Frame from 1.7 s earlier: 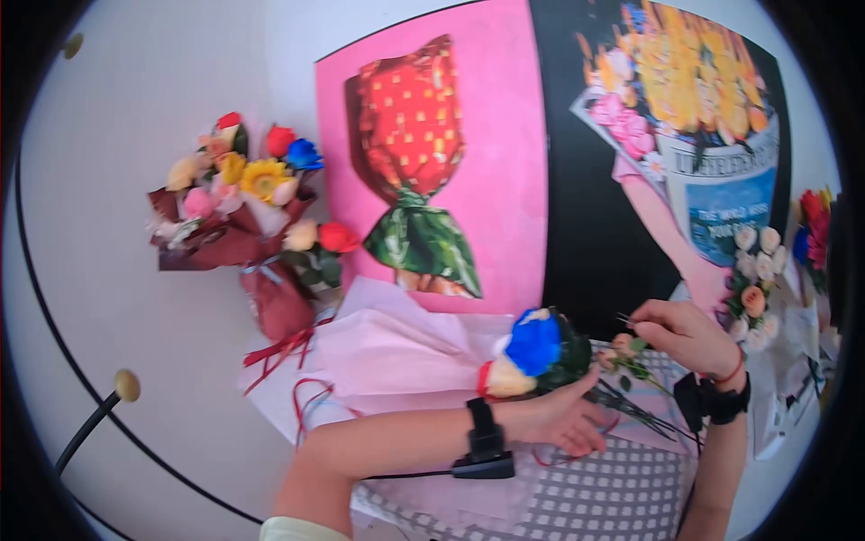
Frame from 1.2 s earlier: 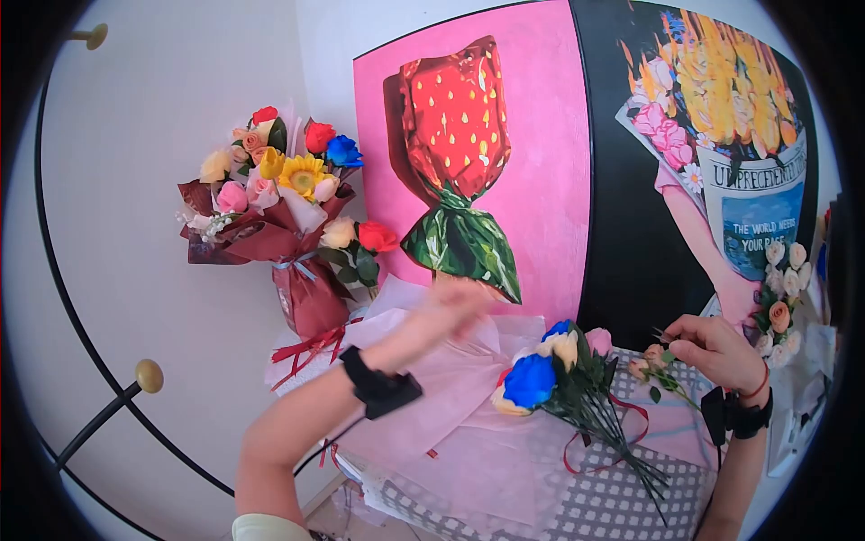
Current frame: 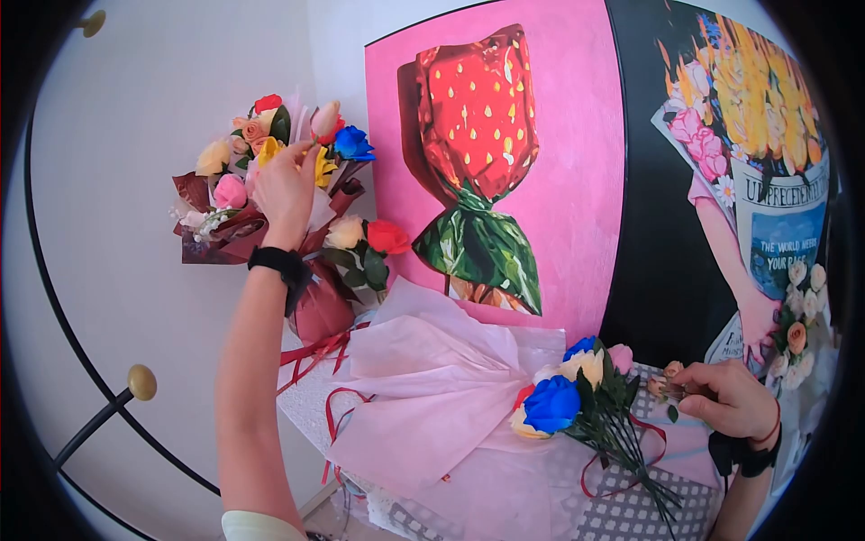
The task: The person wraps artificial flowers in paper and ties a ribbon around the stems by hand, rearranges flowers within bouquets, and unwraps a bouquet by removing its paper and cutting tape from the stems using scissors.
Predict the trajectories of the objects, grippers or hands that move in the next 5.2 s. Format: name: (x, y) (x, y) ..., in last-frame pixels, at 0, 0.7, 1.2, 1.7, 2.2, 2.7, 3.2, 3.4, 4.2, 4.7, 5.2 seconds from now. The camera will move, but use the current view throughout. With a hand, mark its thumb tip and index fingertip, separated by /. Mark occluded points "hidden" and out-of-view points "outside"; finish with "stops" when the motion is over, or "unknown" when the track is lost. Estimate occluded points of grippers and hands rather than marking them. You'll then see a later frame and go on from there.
pale pink artificial tulip: (324, 122) outside (137, 24) (184, 59) (215, 98) (210, 97) (234, 141) stops
small gold-handled scissors: (679, 387) (677, 391) (671, 399) (665, 392) stops
left hand: (316, 149)/(307, 147) (273, 3)/outside (153, 47)/(156, 47) (194, 88)/(193, 92) (222, 124)/(216, 127) (221, 125)/(216, 128) (242, 171)/(233, 169) (243, 166)/(229, 159) (241, 145)/(223, 127) (229, 121)/(219, 113) (281, 158)/(269, 136)

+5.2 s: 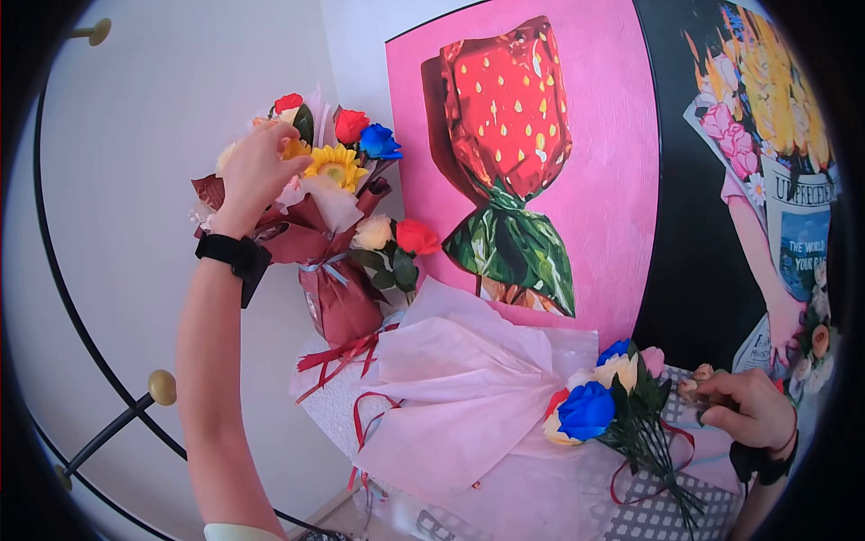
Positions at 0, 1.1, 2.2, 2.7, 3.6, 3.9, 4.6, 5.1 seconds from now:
yellow artificial sunflower: (334, 168) (354, 170) (336, 161) (338, 171) (334, 140) (330, 152) stops
left hand: (304, 159)/(291, 136) (331, 160)/(334, 161) (363, 186)/(358, 185) (382, 233)/(375, 214) (365, 186)/(351, 173) (368, 201)/(346, 168) (419, 216)/(413, 165) (574, 301)/(580, 266)

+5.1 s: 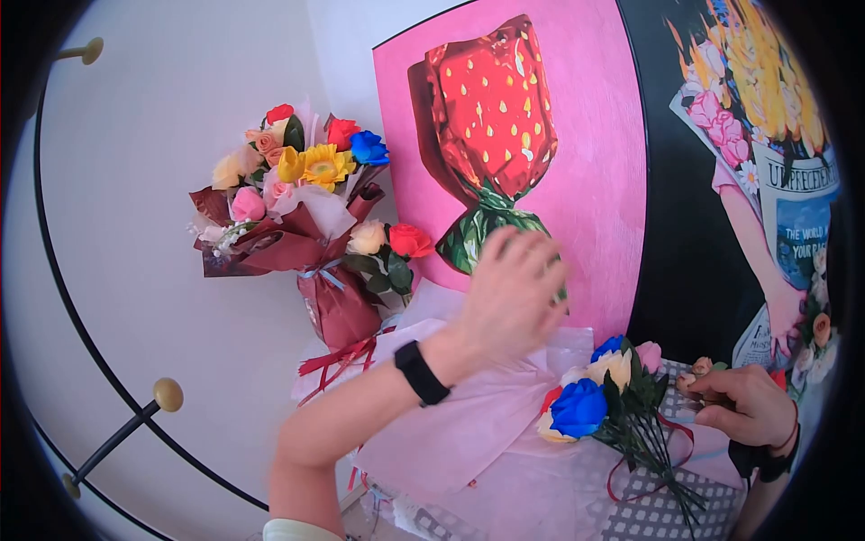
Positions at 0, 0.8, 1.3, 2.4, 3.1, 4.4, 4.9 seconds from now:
bunch of multicolored artificial roses: (619, 403) (619, 403) (617, 405) (614, 393) (623, 382) (608, 219) (615, 219)
small gold-handled scissors: (693, 396) (721, 425) (729, 423) (706, 428) (710, 424) (776, 373) (767, 447)
left hand: (560, 299)/(565, 263) (643, 425)/(650, 379) (619, 416)/(629, 353) (636, 334)/(625, 334) (623, 301)/(621, 291) (694, 282)/(687, 245) (703, 298)/(694, 258)
right hand: (694, 424)/(699, 393) (714, 423)/(714, 396) (718, 409)/(714, 394) (669, 441)/(676, 417) (673, 439)/(678, 419) (727, 369)/(729, 351) (722, 397)/(725, 365)

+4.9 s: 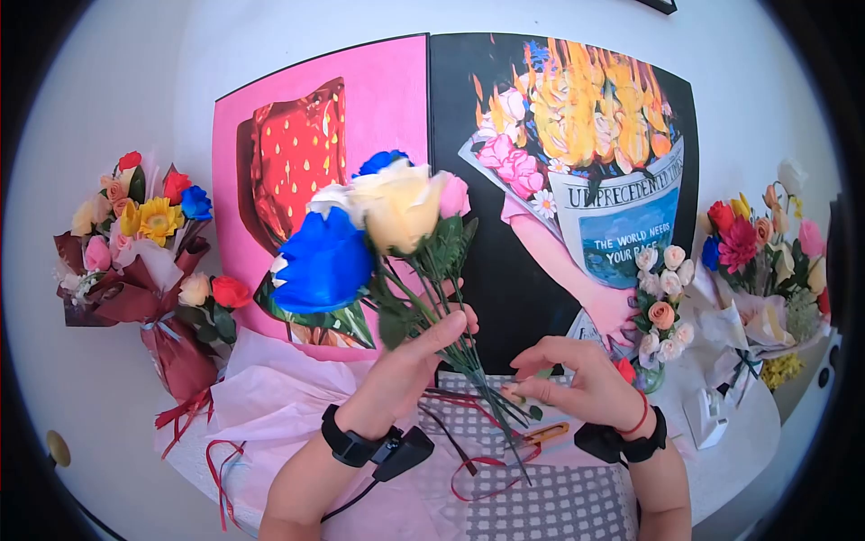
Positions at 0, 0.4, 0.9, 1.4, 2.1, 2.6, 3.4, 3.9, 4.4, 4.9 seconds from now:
bunch of multicolored artificial roses: (392, 260) (416, 274) (531, 231) (483, 249) (498, 243) (522, 237) (488, 242) (476, 235) (514, 190) (704, 211)
left hand: (457, 315)/(460, 283) (489, 348)/(476, 298) (475, 337)/(474, 315) (489, 353)/(487, 333) (494, 355)/(490, 334) (486, 341)/(484, 309) (479, 354)/(477, 345) (492, 368)/(487, 357) (510, 391)/(500, 386) (550, 447)/(553, 441)
right hand: (520, 395)/(517, 368) (487, 398)/(485, 378) (512, 380)/(497, 368) (502, 386)/(497, 365) (514, 375)/(506, 357) (524, 370)/(499, 371) (523, 376)/(496, 388) (524, 358)/(519, 346) (566, 320)/(570, 301) (689, 265)/(671, 246)

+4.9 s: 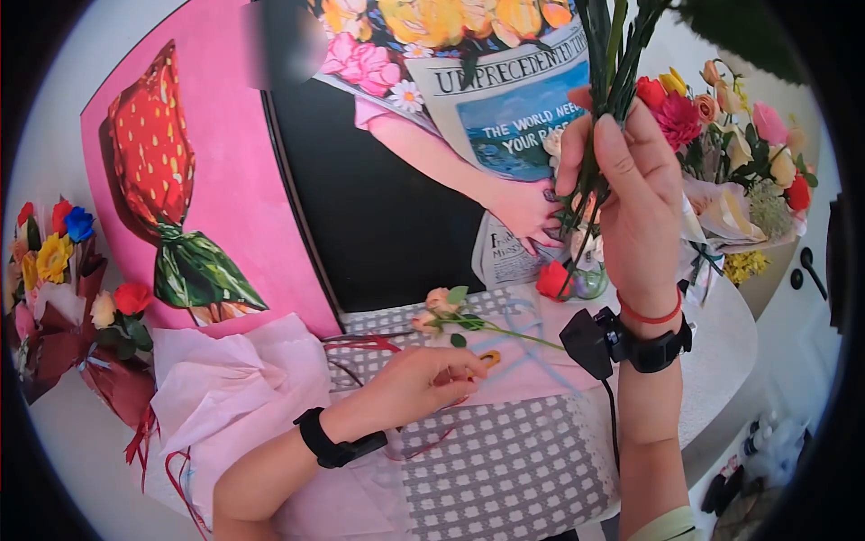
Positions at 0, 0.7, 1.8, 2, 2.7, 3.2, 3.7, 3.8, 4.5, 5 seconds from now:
bunch of multicolored artificial roses: (615, 41) (511, 16) (522, 107) (520, 107) (245, 5) (219, 205) (185, 183) (180, 206) (214, 226) (246, 236)
left hand: (472, 390)/(476, 381) (579, 326)/(582, 318) (639, 315)/(638, 313) (635, 320)/(635, 318) (598, 268)/(596, 262) (310, 231)/(330, 180) (288, 213)/(286, 198) (284, 231)/(281, 212) (293, 233)/(287, 211) (309, 224)/(288, 195)
right hand: (607, 121)/(571, 99) (582, 189)/(593, 176) (514, 286)/(550, 203) (514, 285)/(550, 205) (528, 229)/(524, 191) (392, 298)/(386, 278) (465, 282)/(452, 264) (486, 312)/(475, 289) (480, 378)/(463, 366) (488, 378)/(473, 364)

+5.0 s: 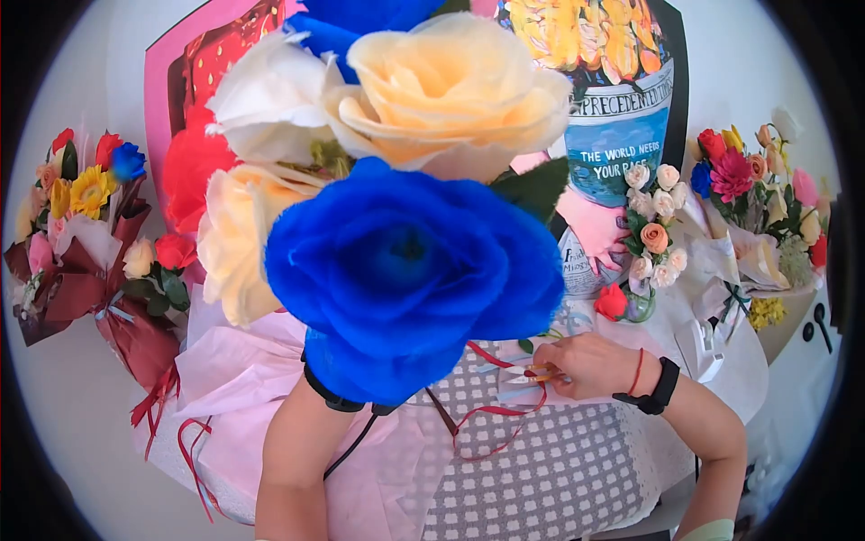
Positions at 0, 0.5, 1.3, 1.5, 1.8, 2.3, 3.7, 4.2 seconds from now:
bunch of multicolored artificial roses: (392, 203) (362, 168) (324, 168) (326, 171) (326, 172) (328, 176) (300, 171) (310, 186)
small gold-handled scissors: (532, 375) (516, 295) (516, 273) (516, 276) (515, 279) (516, 279) (526, 267) (532, 363)
left hand: (472, 205)/(448, 172) (452, 211)/(435, 185) (427, 234)/(425, 192) (433, 237)/(426, 195) (433, 238)/(429, 195) (440, 239)/(432, 204) (412, 208)/(398, 183) (422, 212)/(412, 186)
right hand: (558, 380)/(547, 365) (527, 310)/(537, 311) (520, 279)/(514, 302) (519, 279)/(515, 305) (518, 282)/(514, 309) (519, 279)/(514, 307) (529, 273)/(524, 288) (533, 332)/(533, 323)

